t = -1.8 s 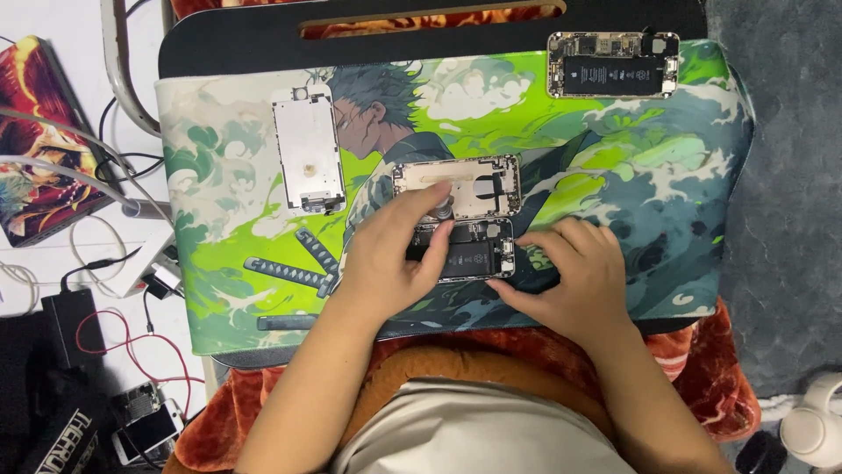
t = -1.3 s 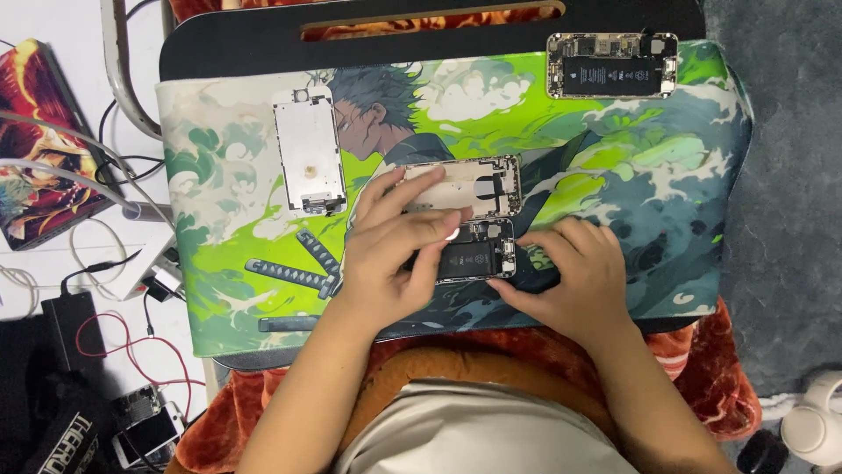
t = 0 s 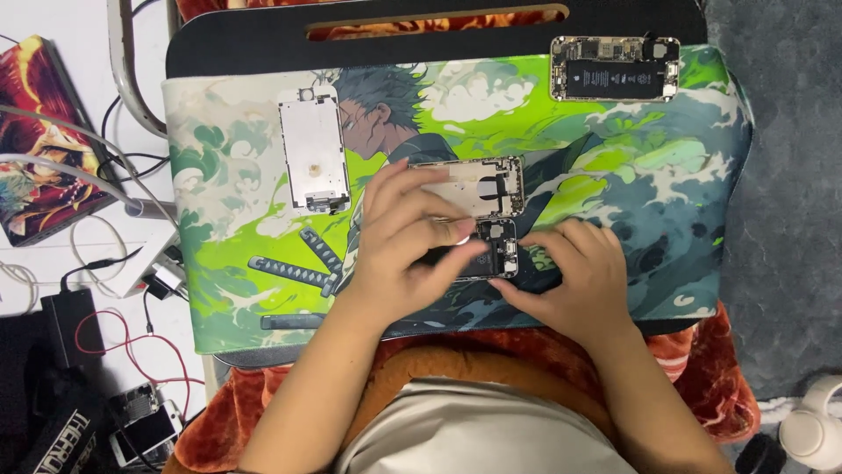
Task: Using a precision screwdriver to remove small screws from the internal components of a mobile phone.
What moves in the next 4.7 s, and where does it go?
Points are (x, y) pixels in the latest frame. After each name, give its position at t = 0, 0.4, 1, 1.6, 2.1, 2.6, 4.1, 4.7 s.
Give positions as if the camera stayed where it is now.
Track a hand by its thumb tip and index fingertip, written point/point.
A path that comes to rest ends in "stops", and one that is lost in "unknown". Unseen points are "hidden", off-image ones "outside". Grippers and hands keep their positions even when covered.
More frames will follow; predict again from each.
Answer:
gray metal precision screwdriver: (459, 237) (454, 208) (468, 186) (463, 190) (467, 200) (461, 197) (478, 204) (477, 203)
left hand: (488, 241)/(475, 231) (457, 221)/(460, 183) (474, 197)/(473, 156) (474, 208)/(439, 154) (473, 217)/(437, 165) (475, 209)/(444, 160) (482, 222)/(456, 174) (478, 220)/(455, 172)
right hand: (498, 276)/(521, 243) (498, 273)/(523, 245) (505, 266)/(524, 242) (509, 238)/(508, 235) (513, 238)/(512, 233) (534, 224)/(530, 220) (514, 235)/(512, 235) (511, 239)/(513, 234)

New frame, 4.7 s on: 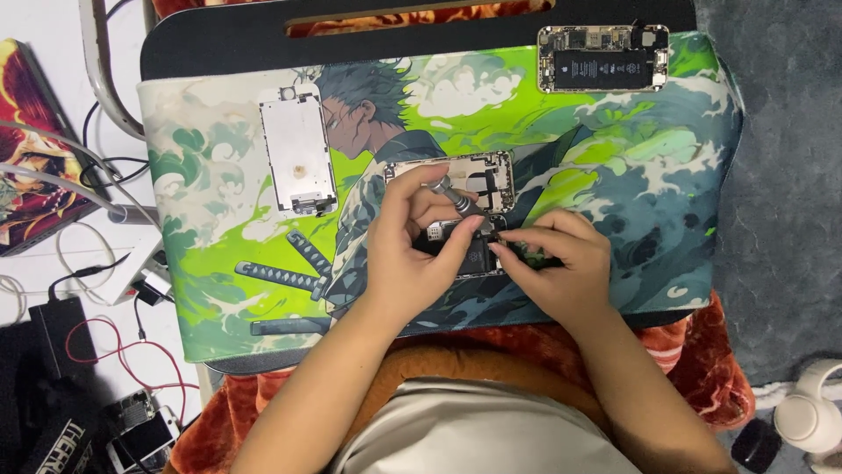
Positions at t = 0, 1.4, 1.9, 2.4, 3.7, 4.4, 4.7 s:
gray metal precision screwdriver: (462, 203) (488, 232) (499, 247) hidden (400, 165) (430, 171) (485, 214)
left hand: (464, 220)/(439, 173) (498, 242)/(502, 211) (499, 249)/(517, 222) (509, 254)/(523, 257) (406, 171)/(373, 132) (436, 181)/(412, 146) (495, 229)/(481, 191)
right hand: (499, 238)/(501, 232) (495, 274)/(514, 245) (494, 271)/(513, 245) (499, 265)/(518, 242) (496, 270)/(511, 243) (504, 257)/(512, 236) (504, 238)/(507, 225)

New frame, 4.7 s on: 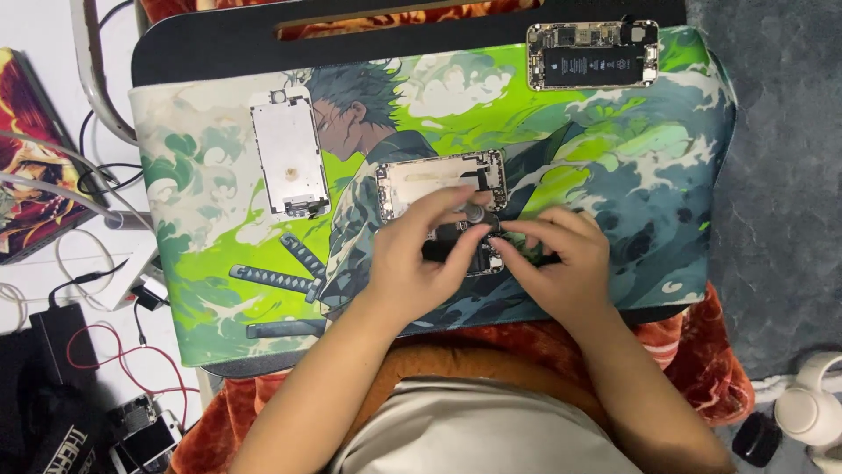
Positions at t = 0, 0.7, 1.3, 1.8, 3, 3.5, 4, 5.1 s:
gray metal precision screwdriver: (476, 213) (490, 226) (419, 188) (460, 210) (488, 219) (489, 220) hidden hidden
left hand: (486, 228)/(471, 190) (496, 233)/(502, 202) (424, 197)/(377, 157) (474, 219)/(445, 181) (495, 228)/(491, 194) (497, 230)/(495, 196) (528, 252)/(543, 233) (512, 246)/(536, 255)
right hand: (497, 237)/(500, 223) (498, 238)/(500, 235) (493, 273)/(508, 229) (492, 270)/(506, 233) (493, 270)/(505, 234) (492, 271)/(504, 235) (506, 255)/(520, 249) (499, 263)/(516, 245)

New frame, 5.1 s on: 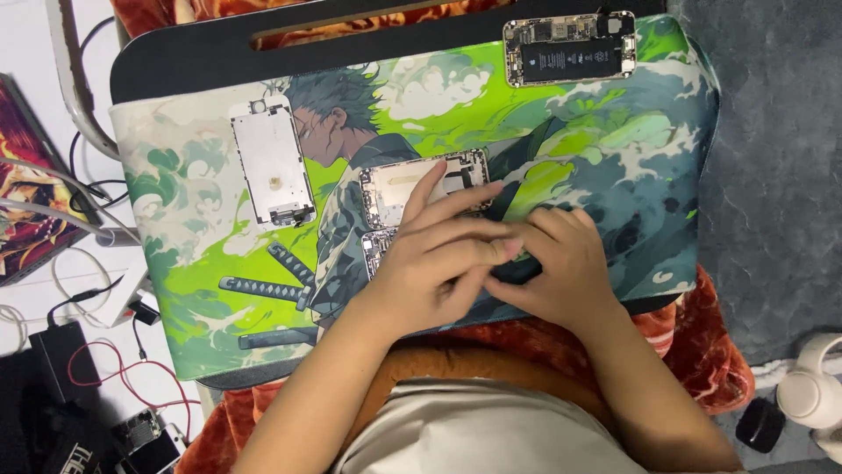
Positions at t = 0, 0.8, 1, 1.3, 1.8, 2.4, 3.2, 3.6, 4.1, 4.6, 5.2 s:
gray metal precision screwdriver: hidden (387, 173) (388, 169) (402, 166) (428, 186) (441, 192) (445, 195) (446, 196) (460, 227) (474, 249) hidden
left hand: (494, 246)/(517, 253) (394, 184)/(368, 136) (395, 183)/(367, 132) (410, 180)/(394, 133) (440, 204)/(392, 140) (449, 212)/(410, 153) (450, 214)/(411, 155) (451, 214)/(416, 156) (470, 249)/(460, 197) (478, 263)/(494, 221) (472, 273)/(499, 248)
right hand: (487, 262)/(503, 243) (479, 269)/(491, 232) (479, 270)/(490, 232) (484, 266)/(494, 232) (495, 229)/(489, 224) (487, 232)/(485, 227) (488, 230)/(488, 229) (487, 233)/(487, 230) (483, 275)/(496, 231) (478, 273)/(494, 238) (477, 273)/(495, 240)

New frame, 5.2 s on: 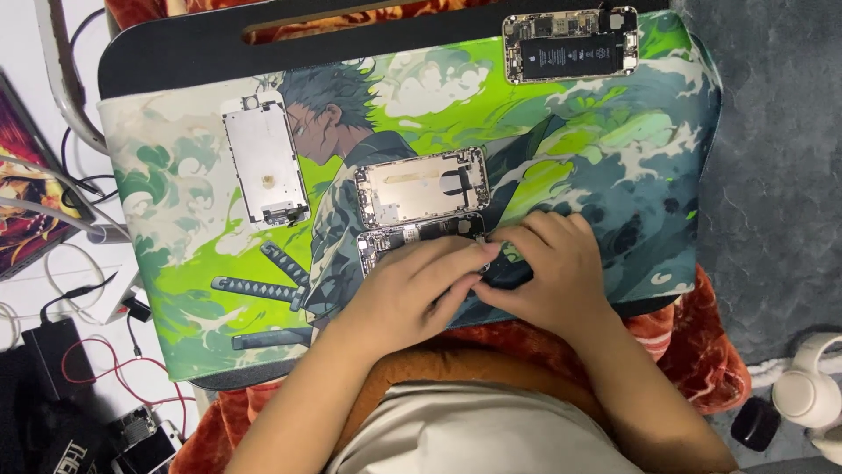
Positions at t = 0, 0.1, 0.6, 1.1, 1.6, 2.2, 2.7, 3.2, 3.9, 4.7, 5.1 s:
gray metal precision screwdriver: hidden hidden hidden hidden hidden hidden hidden hidden (416, 172) (442, 169) (463, 187)
left hand: (468, 275)/(496, 250) (463, 285)/(504, 266) (475, 274)/(507, 278) (475, 292)/(515, 302) (489, 289)/(515, 299) (514, 285)/(496, 283) (497, 278)/(491, 295) (512, 304)/(506, 294) (426, 186)/(400, 124) (450, 185)/(428, 127) (476, 201)/(440, 147)
right hand: (474, 273)/(492, 240) (476, 269)/(492, 238) (479, 258)/(496, 240) (507, 255)/(494, 242) (490, 253)/(497, 244) (480, 259)/(498, 244) (477, 263)/(496, 244) (475, 264)/(496, 245) (469, 271)/(489, 238) (500, 236)/(501, 228) (507, 233)/(507, 228)

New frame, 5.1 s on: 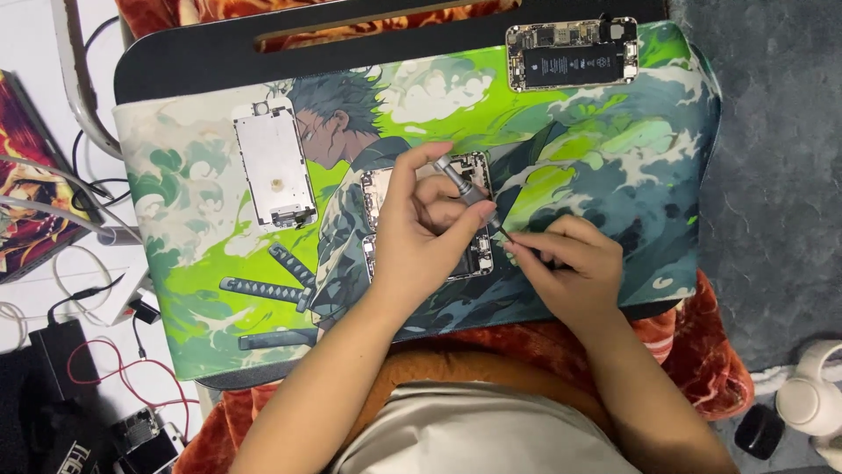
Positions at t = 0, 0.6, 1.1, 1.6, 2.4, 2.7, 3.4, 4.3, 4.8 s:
gray metal precision screwdriver: (468, 192) (474, 200) (476, 209) (478, 209) (463, 239) (467, 233) (473, 230) hidden hidden
left hand: (481, 206)/(446, 154) (485, 214)/(452, 163) (485, 224)/(457, 173) (490, 224)/(464, 171) (477, 250)/(467, 212) (480, 246)/(473, 207) (484, 244)/(479, 203) (493, 260)/(519, 264) (481, 257)/(518, 261)
right hand: (511, 238)/(511, 233) (513, 235)/(513, 235) (511, 239)/(512, 242) (513, 240)/(516, 246) (477, 278)/(498, 237) (477, 275)/(497, 237) (478, 274)/(492, 238) (485, 263)/(499, 246) (482, 263)/(499, 243)

